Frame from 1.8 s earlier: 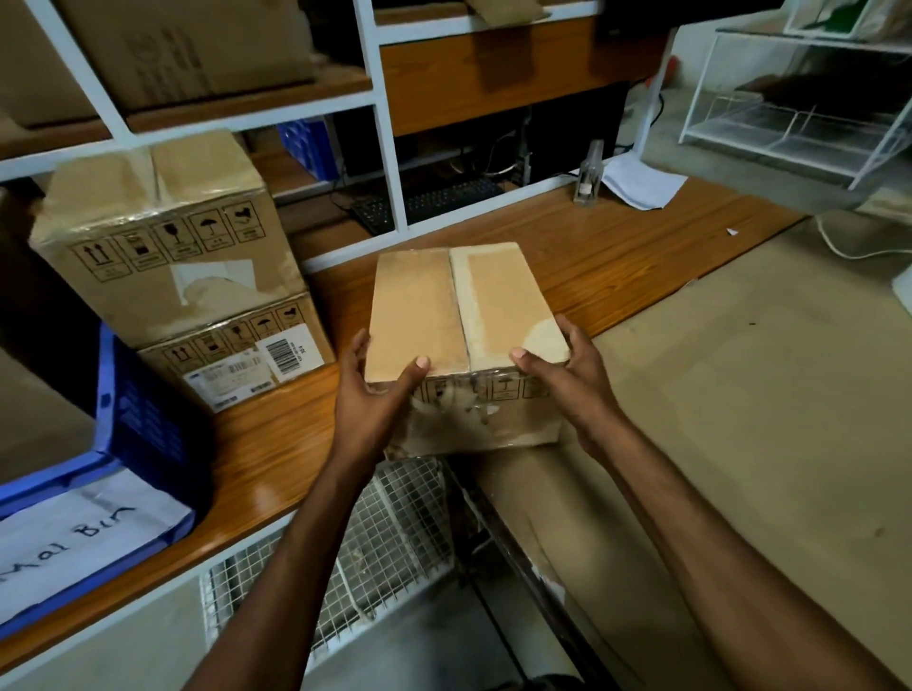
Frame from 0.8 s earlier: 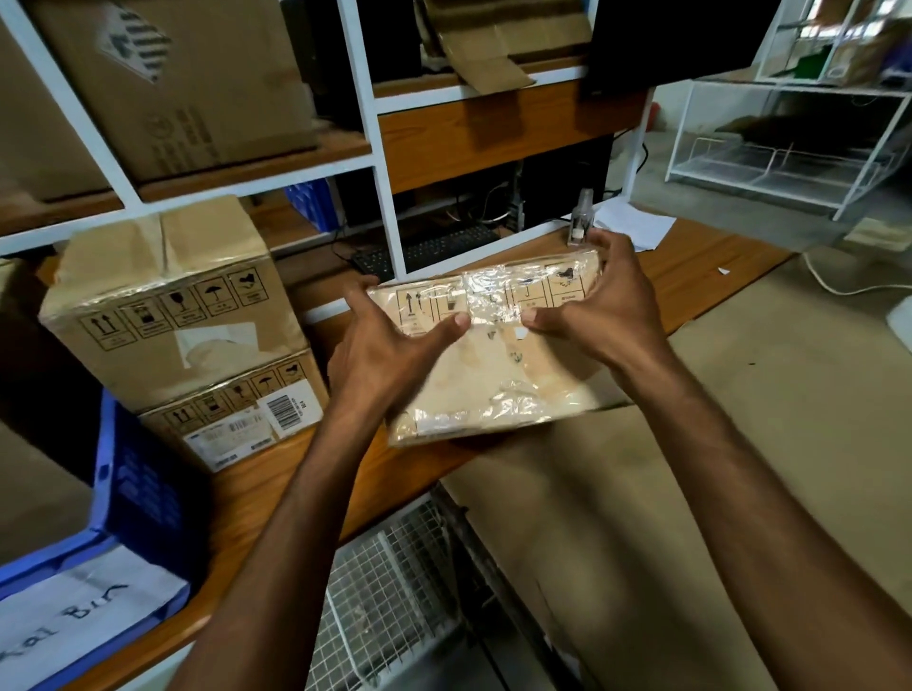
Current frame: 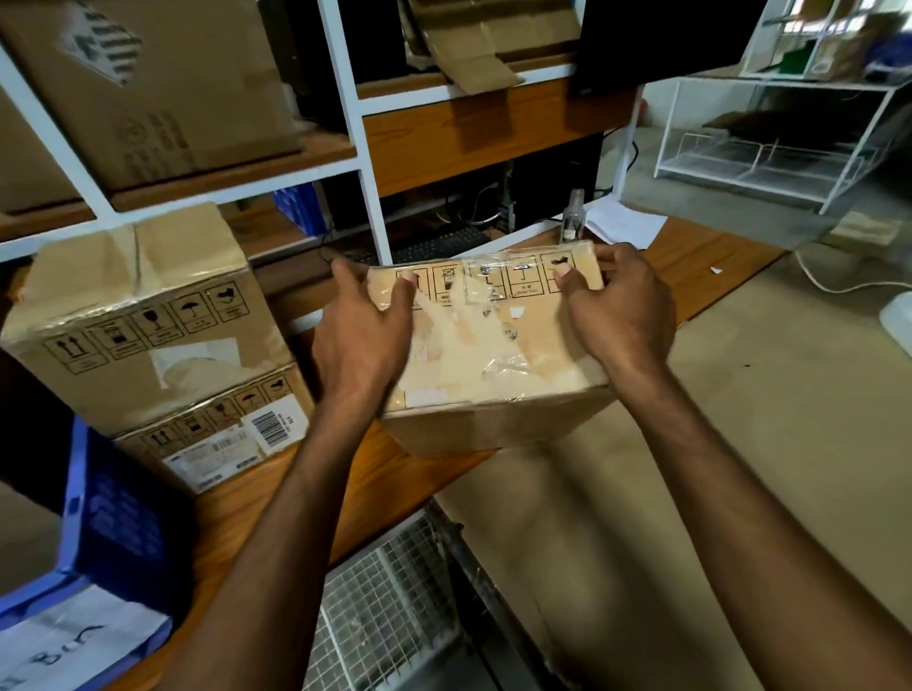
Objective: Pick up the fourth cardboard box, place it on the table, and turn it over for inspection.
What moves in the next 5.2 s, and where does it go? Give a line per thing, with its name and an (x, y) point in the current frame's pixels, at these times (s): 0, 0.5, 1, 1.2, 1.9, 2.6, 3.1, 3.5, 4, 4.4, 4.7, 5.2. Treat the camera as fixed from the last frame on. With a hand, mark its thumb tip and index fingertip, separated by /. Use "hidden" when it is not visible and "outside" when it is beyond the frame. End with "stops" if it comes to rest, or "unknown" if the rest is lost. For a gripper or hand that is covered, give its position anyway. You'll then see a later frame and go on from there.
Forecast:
small taped PICO cardboard box: (492, 349) (491, 343) (489, 341) (486, 340) (488, 338) (484, 333) (493, 351) (490, 398) (487, 398) (486, 389) stops
left hand: (409, 270)/(362, 266) (470, 297)/(379, 246) (468, 346)/(381, 245) (447, 339)/(388, 256) (398, 288)/(371, 264) (409, 304)/(370, 271) (407, 250)/(378, 247) (440, 285)/(380, 269) (407, 291)/(371, 268) (441, 307)/(364, 263) (457, 312)/(353, 263) (368, 308)/(348, 280)
right hand: (560, 262)/(592, 253) (505, 293)/(585, 240) (496, 338)/(568, 243) (529, 339)/(561, 248) (566, 273)/(565, 265) (555, 290)/(555, 275) (569, 224)/(568, 213) (510, 278)/(557, 250) (564, 276)/(572, 237) (529, 287)/(575, 235) (495, 312)/(577, 240) (572, 290)/(577, 322)

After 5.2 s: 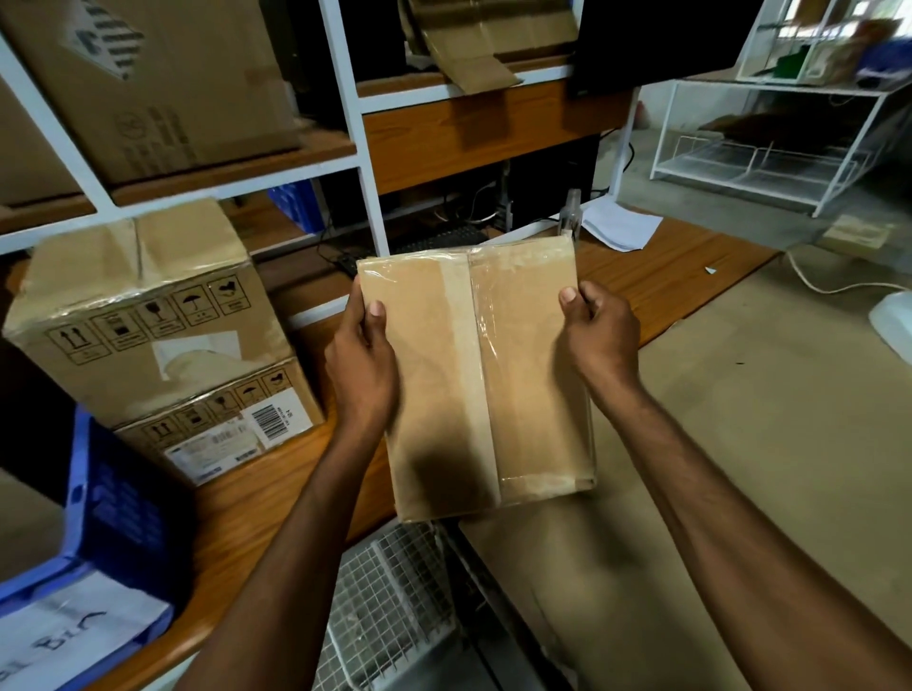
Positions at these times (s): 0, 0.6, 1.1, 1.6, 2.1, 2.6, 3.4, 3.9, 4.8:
small taped PICO cardboard box: (480, 376) (477, 367) (476, 362) (475, 358) (472, 354) (471, 352) (467, 340) (469, 339) (468, 351)
left hand: (368, 302)/(349, 274) (441, 322)/(359, 285) (452, 361)/(367, 316) (382, 346)/(374, 343) (415, 354)/(376, 339) (458, 373)/(377, 331) (414, 379)/(384, 347) (450, 387)/(386, 350) (408, 393)/(377, 354)
right hand: (568, 286)/(573, 317) (499, 314)/(559, 283) (496, 351)/(564, 300) (554, 330)/(551, 351) (524, 345)/(547, 333) (488, 377)/(557, 323) (562, 352)/(550, 371) (518, 370)/(556, 357) (559, 374)/(551, 361)

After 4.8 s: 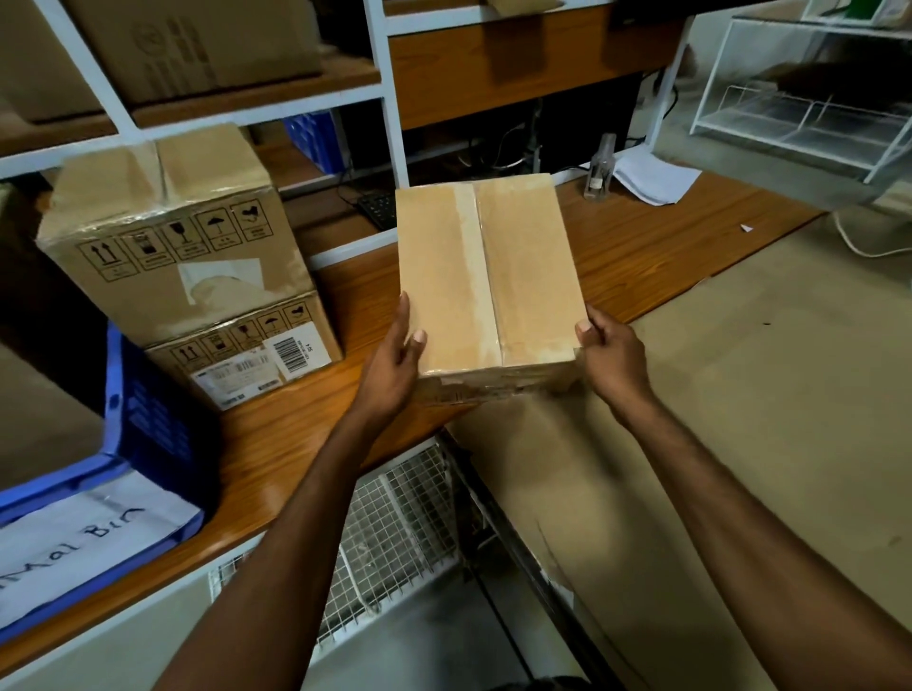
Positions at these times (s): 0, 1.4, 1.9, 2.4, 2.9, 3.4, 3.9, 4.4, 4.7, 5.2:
small taped PICO cardboard box: (489, 291) (512, 281) (503, 267) (504, 261) (504, 258) (511, 267) (513, 267) (516, 247) (515, 300) (496, 288)
left hand: (427, 328)/(398, 289) (479, 228)/(395, 197) (464, 239)/(396, 184) (486, 252)/(403, 186) (494, 284)/(395, 178) (420, 217)/(393, 204) (400, 182)/(387, 198) (396, 157)/(406, 194) (412, 163)/(420, 195) (407, 200)/(393, 184)
right hand: (580, 318)/(573, 306) (535, 236)/(609, 214) (533, 228)/(609, 200) (531, 253)/(609, 196) (524, 278)/(597, 200) (597, 231)/(610, 238) (603, 192)/(599, 219) (616, 246)/(629, 214) (611, 204)/(629, 180) (580, 205)/(601, 178)

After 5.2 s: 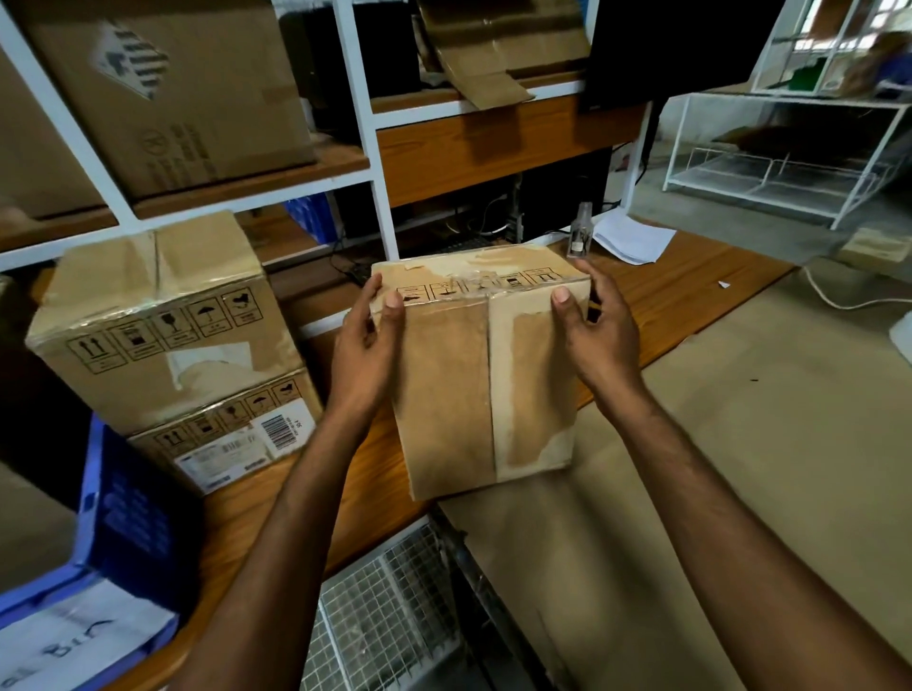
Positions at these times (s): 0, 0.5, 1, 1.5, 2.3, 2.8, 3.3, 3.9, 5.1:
small taped PICO cardboard box: (482, 368) (494, 364) (504, 388) (502, 377) (495, 365) (494, 360) (491, 352) (487, 343) (491, 370)
left hand: (391, 292)/(379, 272) (406, 307)/(411, 292) (423, 271)/(410, 275) (484, 286)/(399, 257) (419, 323)/(383, 297) (430, 348)/(394, 322) (485, 376)/(391, 337) (458, 389)/(392, 344) (441, 429)/(407, 385)
right hand: (558, 287)/(577, 259) (582, 280)/(598, 268) (569, 253)/(587, 252) (502, 285)/(567, 237) (572, 310)/(580, 335) (552, 344)/(569, 344) (513, 372)/(580, 334) (535, 400)/(573, 362) (578, 407)/(586, 374)

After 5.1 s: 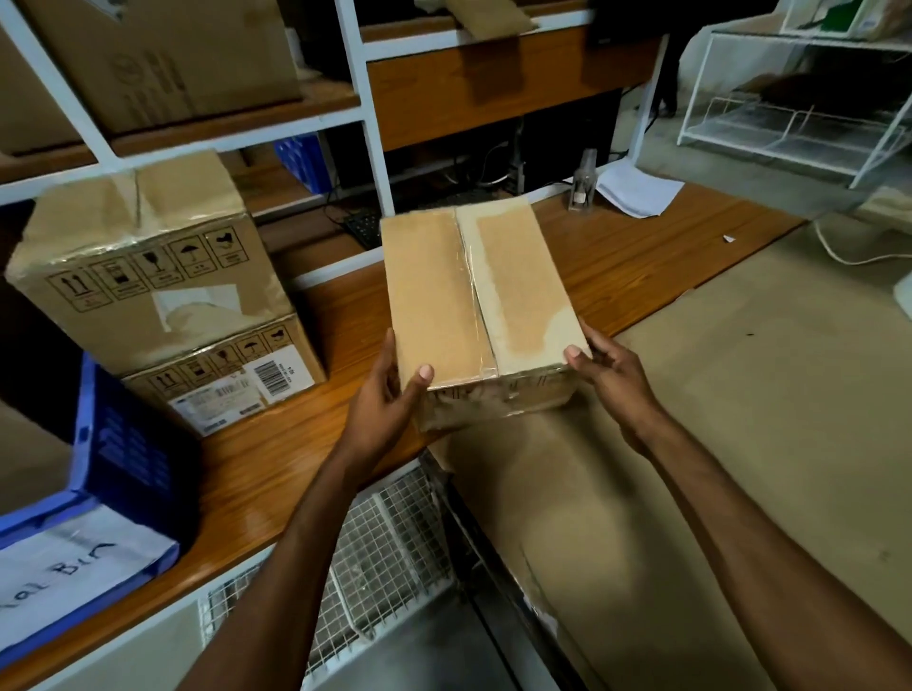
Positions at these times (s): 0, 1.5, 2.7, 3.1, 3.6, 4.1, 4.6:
small taped PICO cardboard box: (479, 313) (502, 283) (513, 284) (512, 296) (509, 357) (507, 342) (512, 331)
left hand: (427, 370)/(395, 327) (468, 304)/(386, 222) (433, 222)/(394, 198) (419, 208)/(432, 212) (450, 164)/(427, 169) (498, 219)/(423, 167) (458, 237)/(418, 198)
right hand: (565, 351)/(576, 320) (526, 300)/(613, 211) (570, 235)/(615, 214) (541, 291)/(594, 239) (565, 181)/(565, 175) (510, 240)/(582, 170) (559, 236)/(557, 222)

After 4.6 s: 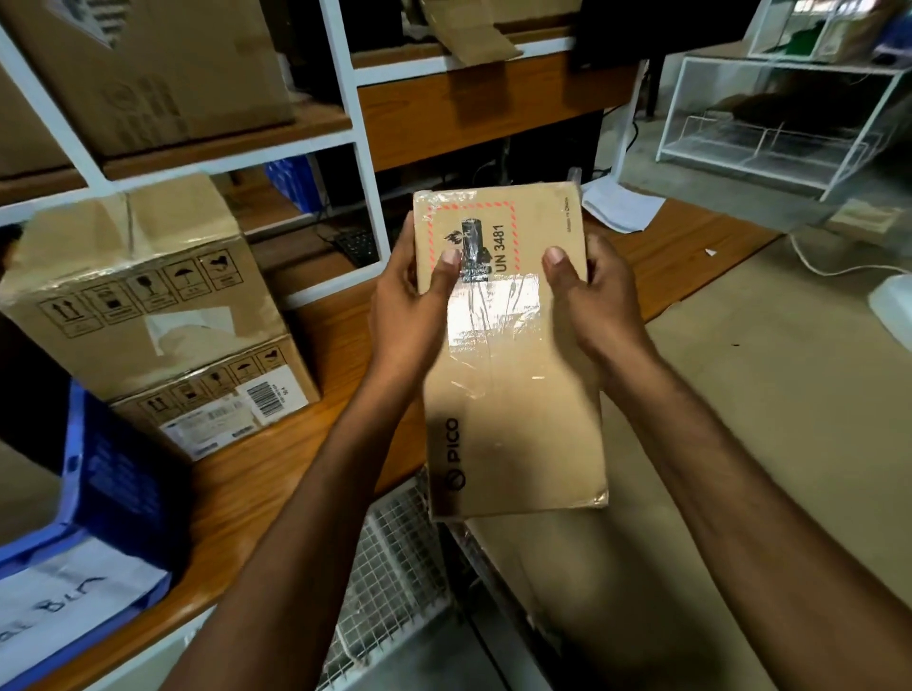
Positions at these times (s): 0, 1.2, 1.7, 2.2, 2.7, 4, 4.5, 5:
small taped PICO cardboard box: (510, 349) (506, 324) (503, 316) (504, 318) (501, 323) (499, 331) (565, 326) (503, 334)
left hand: (456, 258)/(415, 220) (449, 287)/(423, 250) (474, 302)/(436, 256) (490, 346)/(436, 257) (470, 328)/(429, 283) (452, 372)/(418, 321) (454, 336)/(436, 324) (377, 318)/(378, 314)
right hand: (554, 256)/(551, 243) (552, 280)/(546, 272) (520, 308)/(553, 286) (508, 357)/(563, 284) (558, 325)/(558, 320) (564, 363)/(571, 324) (551, 352)/(618, 280) (598, 339)/(622, 287)

